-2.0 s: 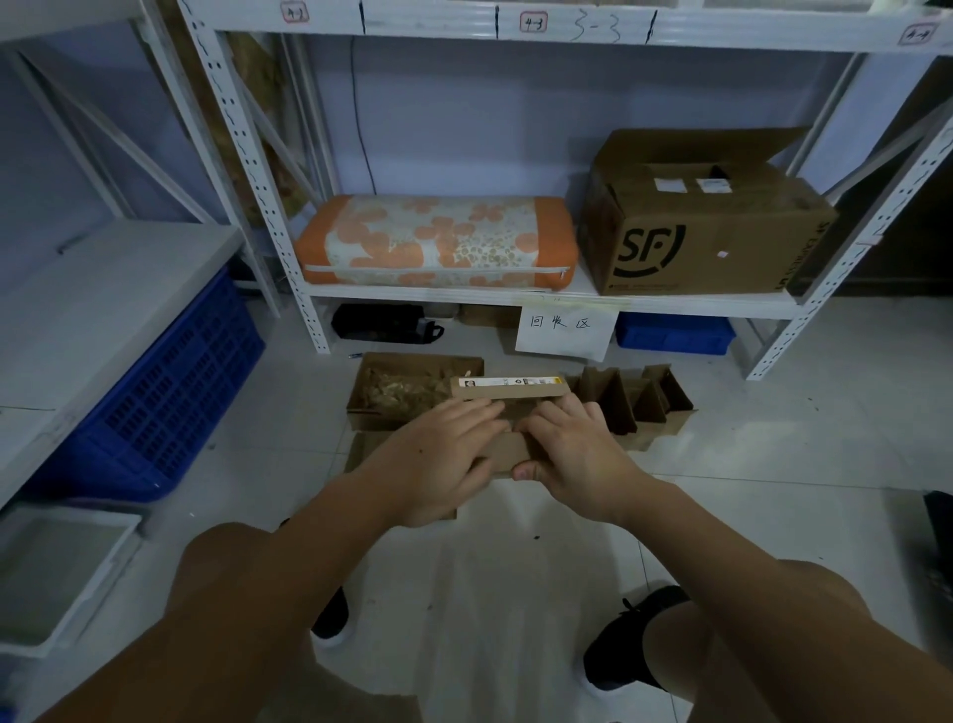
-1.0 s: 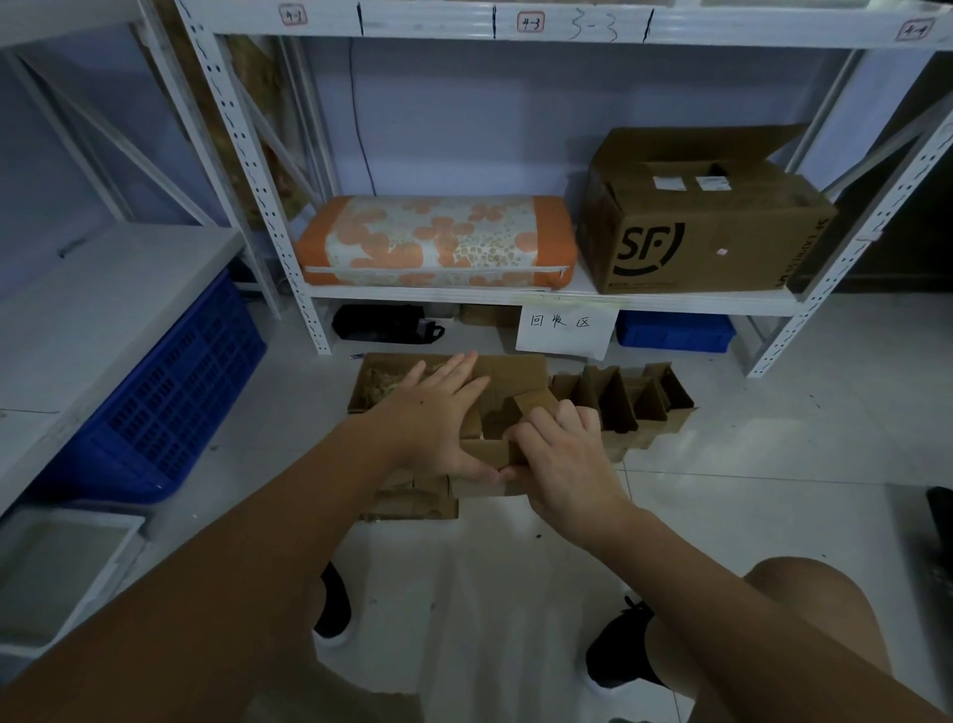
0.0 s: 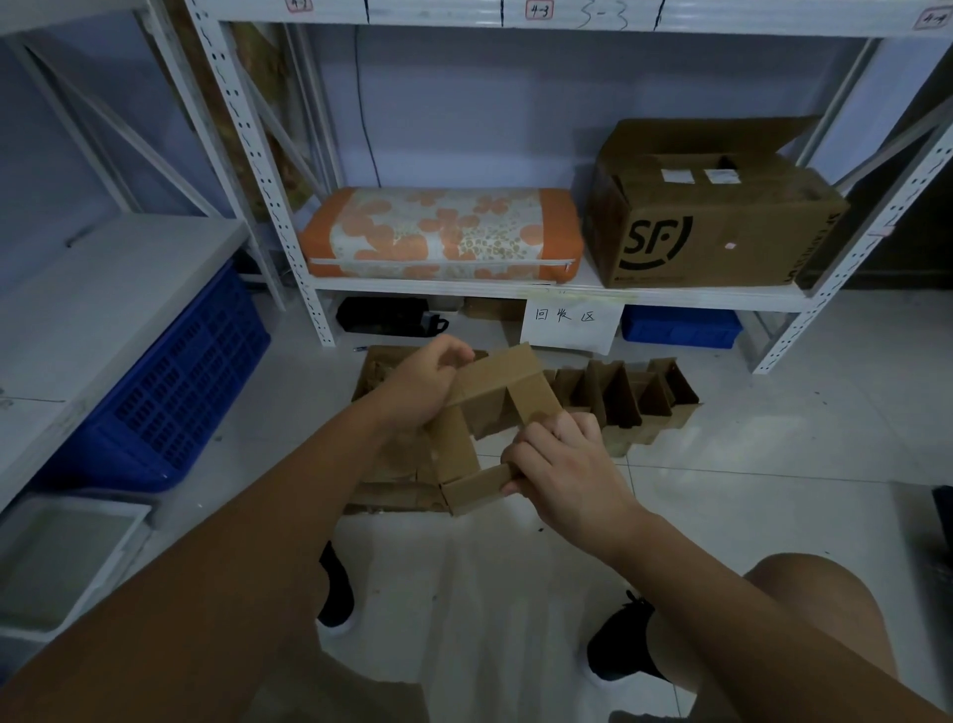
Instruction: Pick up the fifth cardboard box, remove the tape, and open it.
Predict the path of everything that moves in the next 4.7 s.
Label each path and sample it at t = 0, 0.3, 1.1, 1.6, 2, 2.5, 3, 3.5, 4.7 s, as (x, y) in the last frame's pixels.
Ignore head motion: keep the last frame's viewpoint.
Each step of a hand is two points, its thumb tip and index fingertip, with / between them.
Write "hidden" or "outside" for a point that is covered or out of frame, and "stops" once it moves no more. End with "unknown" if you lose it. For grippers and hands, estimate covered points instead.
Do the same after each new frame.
small cardboard box with yellow sticker and barcode label: (490, 428) (489, 444) (502, 431) (509, 425) (524, 403) (521, 408) (513, 426) (492, 412) (485, 410)
left hand: (449, 359)/(475, 360) (472, 382)/(487, 398) (497, 478)/(498, 372) (484, 474)/(484, 366) (494, 451)/(489, 343) (489, 459)/(498, 351) (485, 499)/(506, 441) (442, 459)/(439, 415) (477, 441)/(436, 358)
right hand: (503, 473)/(514, 463) (493, 479)/(506, 466) (512, 474)/(522, 445) (553, 469)/(550, 394) (562, 441)/(593, 363) (549, 449)/(565, 376) (553, 477)/(546, 443) (557, 461)/(547, 454) (542, 469)/(542, 442)

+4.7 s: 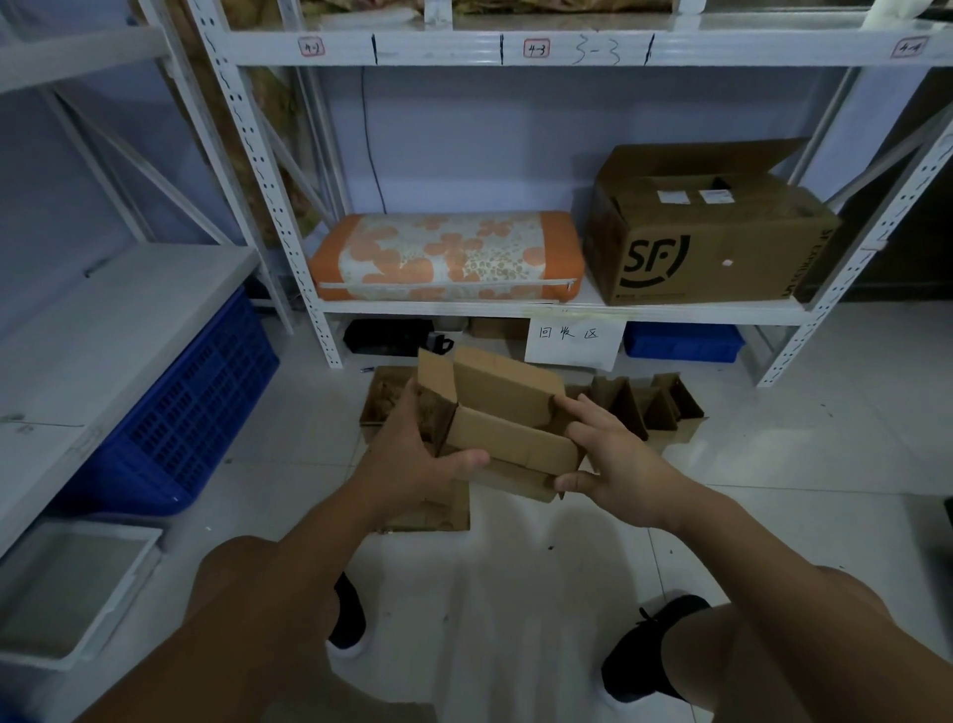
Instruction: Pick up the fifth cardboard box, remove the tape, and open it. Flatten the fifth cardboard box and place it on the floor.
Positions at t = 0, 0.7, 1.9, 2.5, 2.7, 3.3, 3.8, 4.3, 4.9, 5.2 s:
small cardboard box with yellow sticker and barcode label: (496, 425) (486, 426) (505, 443) (496, 455) (488, 453) (450, 464) (410, 466) (416, 479) (417, 476) (415, 467)
left hand: (489, 454)/(447, 375) (480, 440)/(476, 404) (443, 410)/(431, 362) (476, 472)/(437, 382) (463, 479)/(428, 397) (433, 465)/(411, 439) (390, 453)/(382, 438) (414, 486)/(386, 458) (415, 485)/(387, 455) (412, 474)/(407, 459)
right hand: (553, 482)/(551, 456) (558, 421)/(546, 382) (549, 427)/(574, 374) (542, 441)/(549, 387) (526, 440)/(532, 390) (474, 446)/(476, 431) (433, 461)/(436, 447) (433, 483)/(439, 459) (434, 481)/(439, 456) (447, 476)/(444, 458)

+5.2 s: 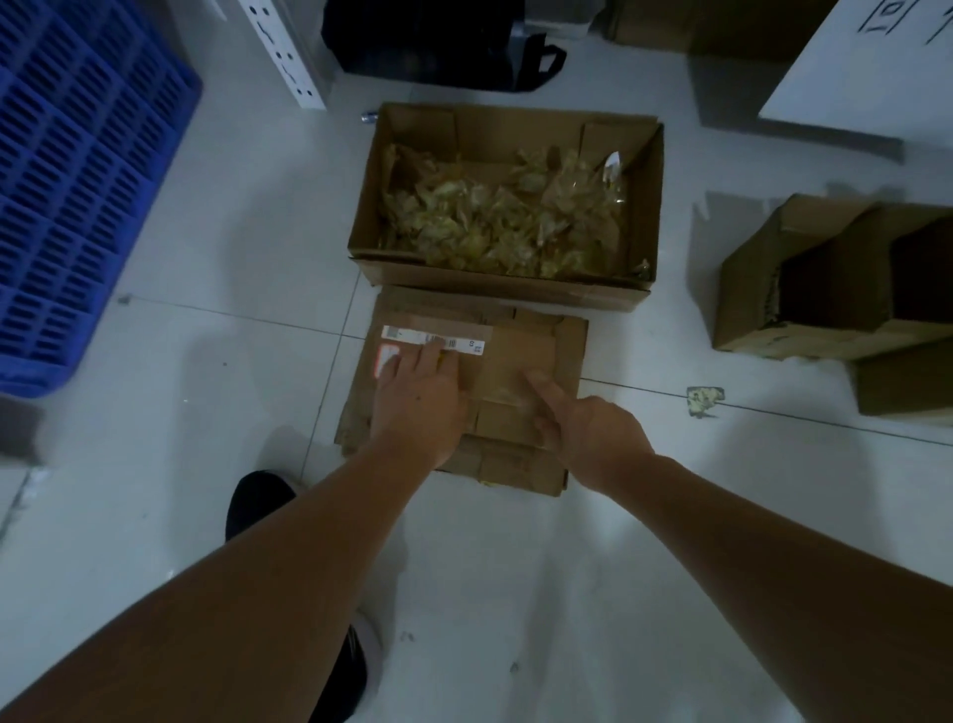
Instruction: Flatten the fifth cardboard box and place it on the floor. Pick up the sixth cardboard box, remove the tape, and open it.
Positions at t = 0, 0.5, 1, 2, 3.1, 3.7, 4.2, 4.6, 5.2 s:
small cardboard box with yellow sticker and barcode label: (469, 376) (460, 410) stops
small brown cardboard box with printed tape: (794, 280) (794, 280) (794, 280) outside hidden hidden hidden hidden hidden
left hand: (463, 391)/(453, 350) (681, 405)/(667, 324) (845, 396)/(830, 335) unknown
right hand: (540, 409)/(534, 362) (827, 422)/(826, 353) (886, 389)/(890, 323) unknown

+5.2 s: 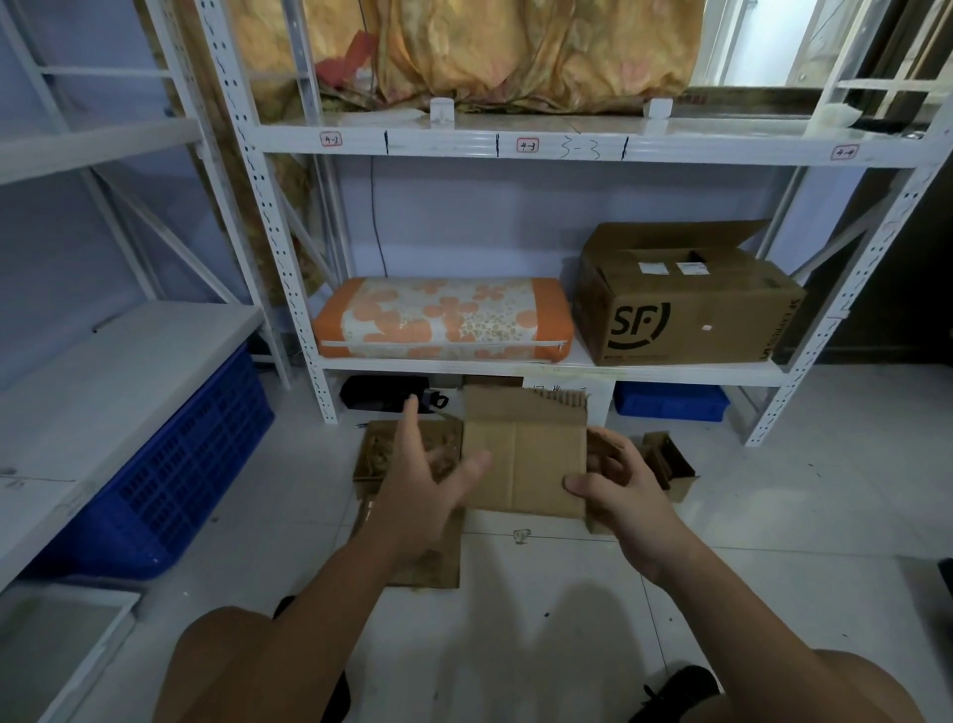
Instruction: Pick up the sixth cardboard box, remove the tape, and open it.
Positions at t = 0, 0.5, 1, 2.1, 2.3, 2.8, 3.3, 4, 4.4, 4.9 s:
small brown cardboard box with printed tape: (524, 455) (516, 448) (520, 488) (541, 522) (545, 537) (524, 539) (523, 538) (514, 555) (511, 553) (512, 575)
left hand: (493, 452)/(424, 390) (481, 515)/(475, 427) (515, 534)/(496, 436) (556, 534)/(518, 429) (555, 532)/(517, 424) (529, 529)/(496, 447) (524, 525)/(491, 452) (523, 544)/(493, 467) (519, 537)/(495, 470) (523, 566)/(507, 479)
right hand: (565, 484)/(577, 432) (573, 442)/(565, 441) (538, 540)/(531, 428) (569, 491)/(554, 446) (568, 496)/(541, 453) (502, 510)/(511, 461) (521, 496)/(517, 487) (546, 464)/(523, 456) (537, 502)/(531, 477) (562, 464)/(550, 468)

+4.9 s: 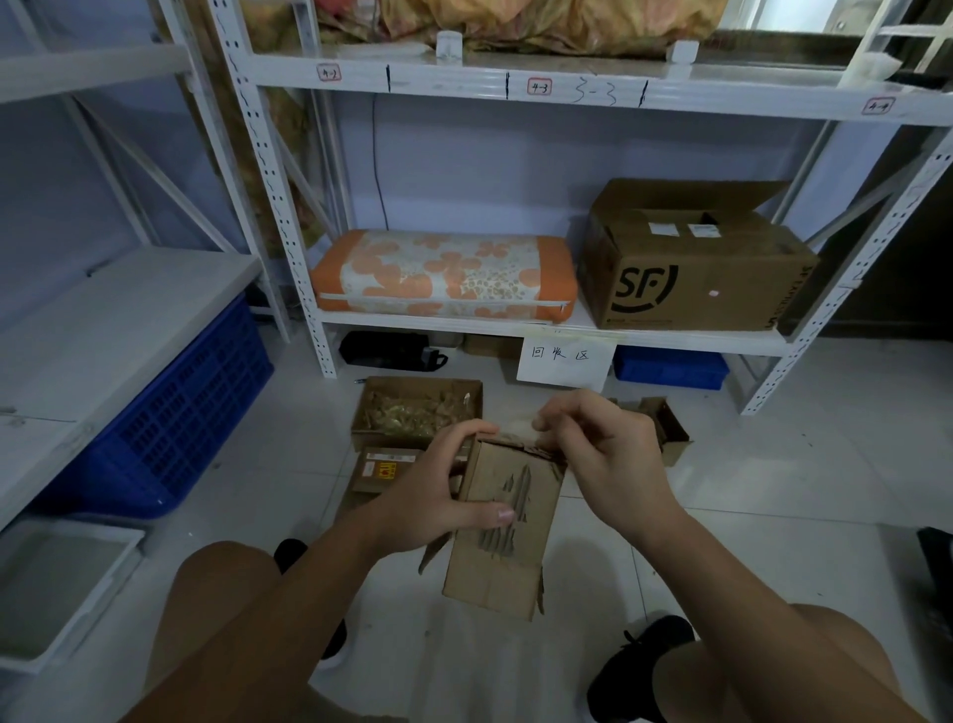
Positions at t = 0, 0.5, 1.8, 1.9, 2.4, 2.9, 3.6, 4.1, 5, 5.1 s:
small brown cardboard box with printed tape: (502, 519) (543, 513) (507, 482) (505, 485) (508, 497) (514, 496) (516, 503) (510, 502) (526, 501) (526, 504)
left hand: (513, 510)/(501, 429) (557, 507)/(519, 416) (522, 537)/(490, 431) (524, 534)/(488, 431) (526, 526)/(486, 432) (533, 532)/(493, 431) (531, 547)/(511, 457) (526, 544)/(498, 451) (539, 547)/(515, 461) (539, 553)/(516, 465)
right hand: (557, 414)/(544, 418) (573, 415)/(537, 396) (530, 461)/(516, 452) (539, 446)/(524, 440) (525, 469)/(501, 431) (523, 457)/(514, 441) (548, 454)/(549, 457) (519, 469)/(516, 471) (547, 471)/(541, 476) (549, 470)/(543, 469)

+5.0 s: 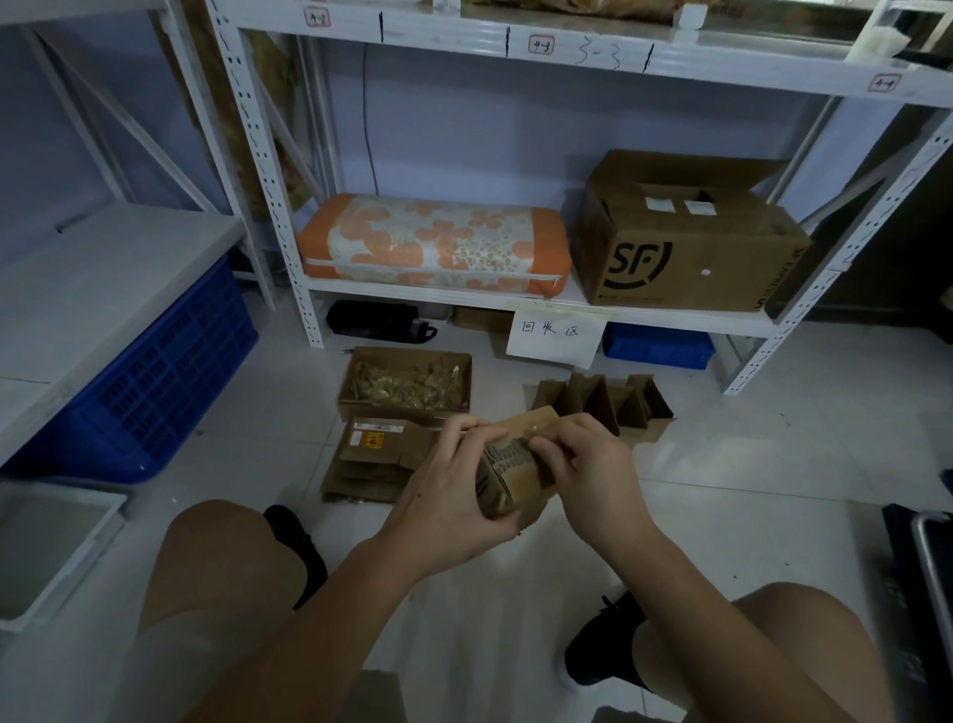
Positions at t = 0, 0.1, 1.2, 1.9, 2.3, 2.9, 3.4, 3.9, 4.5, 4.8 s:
small brown cardboard box with printed tape: (515, 468) (515, 471) (500, 475) (495, 473) (498, 466) (491, 470) (489, 472) (485, 468) (470, 461) (457, 457)
small strip of clear packing tape: hidden hidden hidden hidden (542, 450) (491, 451) (511, 437) (497, 452) (529, 440) (520, 433)
left hand: (527, 513)/(506, 429) (527, 519)/(507, 432) (524, 511)/(489, 429) (525, 499)/(485, 433) (523, 499)/(489, 418) (526, 504)/(479, 410) (515, 500)/(476, 426) (508, 505)/(474, 428) (486, 478)/(453, 413) (475, 468)/(443, 415)
right hand: (537, 440)/(532, 445) (540, 438)/(534, 438) (498, 471)/(504, 476) (502, 465)/(505, 438) (548, 433)/(548, 440) (498, 453)/(495, 440) (516, 438)/(523, 448) (503, 454)/(501, 455) (527, 439)/(525, 438) (524, 438)/(521, 430)

